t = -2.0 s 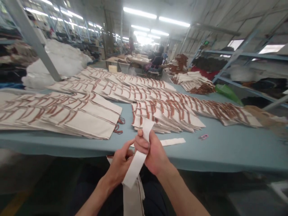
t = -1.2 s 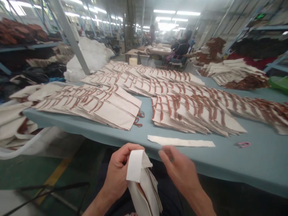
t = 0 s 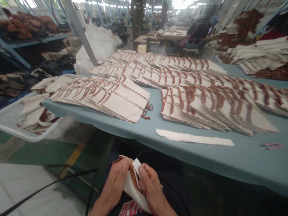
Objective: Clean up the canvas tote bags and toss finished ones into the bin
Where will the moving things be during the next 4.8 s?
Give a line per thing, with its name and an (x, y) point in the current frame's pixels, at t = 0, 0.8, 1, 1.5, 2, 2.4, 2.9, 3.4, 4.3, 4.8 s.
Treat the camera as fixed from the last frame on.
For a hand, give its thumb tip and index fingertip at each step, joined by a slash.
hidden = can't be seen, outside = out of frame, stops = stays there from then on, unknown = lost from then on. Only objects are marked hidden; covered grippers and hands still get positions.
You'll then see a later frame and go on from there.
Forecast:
cream canvas tote bag with brown lining and white strap: (134, 185) (136, 163) (134, 162) (133, 165) (132, 167) (133, 166) (136, 168) (141, 181) (134, 189) (133, 186)
left hand: (131, 160)/(130, 178) (143, 156)/(142, 162) (140, 151)/(144, 160) (135, 147)/(131, 164) (121, 142)/(141, 154) (131, 147)/(141, 157) (137, 152)/(136, 164) (139, 162)/(135, 178) (137, 166)/(139, 181) (133, 163)/(127, 176)
right hand: (141, 166)/(139, 177) (144, 163)/(146, 169) (142, 155)/(145, 164) (142, 152)/(148, 162) (140, 152)/(145, 162) (140, 154)/(145, 164) (140, 156)/(147, 164) (128, 164)/(141, 162) (130, 175)/(130, 152) (125, 172)/(150, 173)

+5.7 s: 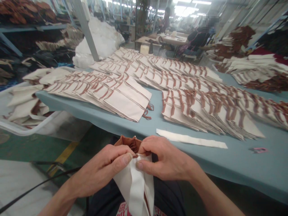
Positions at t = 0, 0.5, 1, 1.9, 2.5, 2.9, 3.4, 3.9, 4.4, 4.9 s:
cream canvas tote bag with brown lining and white strap: (136, 182) (138, 182) (148, 177) (143, 180) (145, 180) (146, 179) (132, 182) (145, 184) stops
left hand: (132, 153)/(130, 173) (133, 156)/(134, 163) (135, 163)/(144, 160) (138, 171)/(120, 180) (144, 166)/(129, 180) (139, 170)/(129, 181) (118, 170)/(100, 185) (126, 159)/(131, 151) (143, 155)/(142, 164) (148, 152)/(146, 163)
right hand: (136, 164)/(146, 164) (139, 160)/(149, 163) (142, 156)/(147, 163) (149, 164)/(151, 174) (145, 165)/(149, 174) (149, 165)/(147, 172) (146, 151)/(143, 158) (162, 164)/(157, 170) (161, 163)/(159, 165) (153, 160)/(159, 161)

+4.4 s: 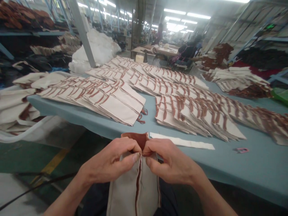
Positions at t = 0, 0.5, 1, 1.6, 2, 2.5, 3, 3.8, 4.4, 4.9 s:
cream canvas tote bag with brown lining and white strap: (135, 182) (137, 181) (133, 180) (135, 181) (136, 180) (134, 182) (130, 186) (121, 186) (131, 180) (136, 185)
left hand: (135, 155)/(135, 164) (140, 152)/(138, 162) (137, 150)/(134, 162) (138, 157)/(137, 165) (138, 157)/(138, 165) (137, 158)/(137, 167) (129, 158)/(129, 167) (132, 157)/(124, 163) (129, 152)/(127, 162) (126, 154)/(129, 161)
right hand: (152, 161)/(149, 163) (144, 160)/(150, 160) (141, 155)/(149, 161) (143, 156)/(150, 162) (143, 155)/(149, 162) (141, 159)/(147, 164) (138, 160)/(139, 163) (139, 150)/(136, 158) (136, 154)/(140, 156) (139, 157)/(140, 159)

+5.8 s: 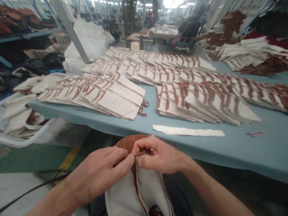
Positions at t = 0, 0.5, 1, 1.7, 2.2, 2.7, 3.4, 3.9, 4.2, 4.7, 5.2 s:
cream canvas tote bag with brown lining and white strap: (136, 182) (139, 181) (131, 180) (130, 185) (130, 183) (128, 186) (132, 182) (131, 184) (128, 192) (122, 176) (131, 186)
left hand: (122, 162)/(134, 159) (126, 159)/(135, 157) (129, 160)/(127, 172) (131, 164)/(126, 176) (137, 156)/(132, 170) (135, 161)/(121, 175) (135, 161)/(130, 175) (139, 161)/(129, 174) (142, 176)/(127, 186) (125, 157)/(113, 171) (126, 162)/(117, 174)
right hand: (139, 163)/(139, 164) (144, 159)/(140, 163) (146, 161)/(140, 166) (147, 164)/(148, 170) (150, 163)/(151, 164) (146, 166)/(148, 169) (146, 163)/(147, 171) (143, 161)/(146, 168) (141, 172)/(145, 178) (134, 163)/(133, 163) (142, 167)/(147, 170)

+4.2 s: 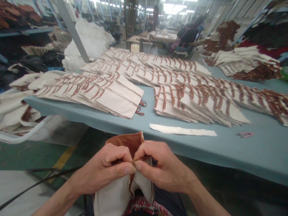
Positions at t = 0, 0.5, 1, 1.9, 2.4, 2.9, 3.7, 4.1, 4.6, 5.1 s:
cream canvas tote bag with brown lining and white strap: (124, 179) (119, 165) (126, 175) (137, 186) (142, 174) (145, 177) (148, 181) (153, 187) (152, 193) (152, 195)
left hand: (137, 164)/(123, 175) (122, 147)/(110, 161) (123, 154)/(114, 164) (119, 158)/(115, 163) (142, 159)/(132, 161) (137, 154)/(132, 161) (139, 155)/(138, 162) (143, 161)/(141, 168) (142, 163)/(138, 173) (141, 166)/(137, 176)
right hand: (136, 162)/(140, 167) (130, 154)/(129, 154) (137, 158)/(142, 160) (147, 177)/(161, 173) (139, 160)/(148, 162) (147, 156)/(149, 159) (146, 154)/(152, 159) (154, 160)/(161, 167) (147, 164)/(156, 173) (150, 166)/(160, 176)

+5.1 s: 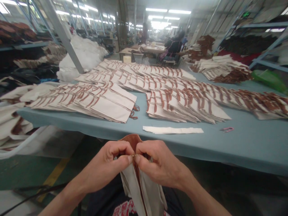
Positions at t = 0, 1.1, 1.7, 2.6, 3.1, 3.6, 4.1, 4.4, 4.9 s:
cream canvas tote bag with brown lining and white strap: (141, 182) (141, 177) (138, 172) (136, 172) (136, 173) (137, 172) (132, 178) (132, 175) (130, 173)
left hand: (131, 159)/(129, 168) (125, 152)/(125, 164) (128, 156)/(134, 155) (131, 157)/(125, 170) (127, 163)/(127, 173) (134, 159)/(128, 172) (130, 161)/(132, 175) (128, 155)/(128, 172) (114, 154)/(107, 170)
right hand: (139, 158)/(147, 165) (137, 157)/(142, 160) (136, 149)/(137, 157) (144, 156)/(139, 164) (137, 163)/(143, 170) (137, 161)/(146, 160) (132, 168)/(142, 164) (128, 167)/(142, 156) (143, 153)/(149, 150)

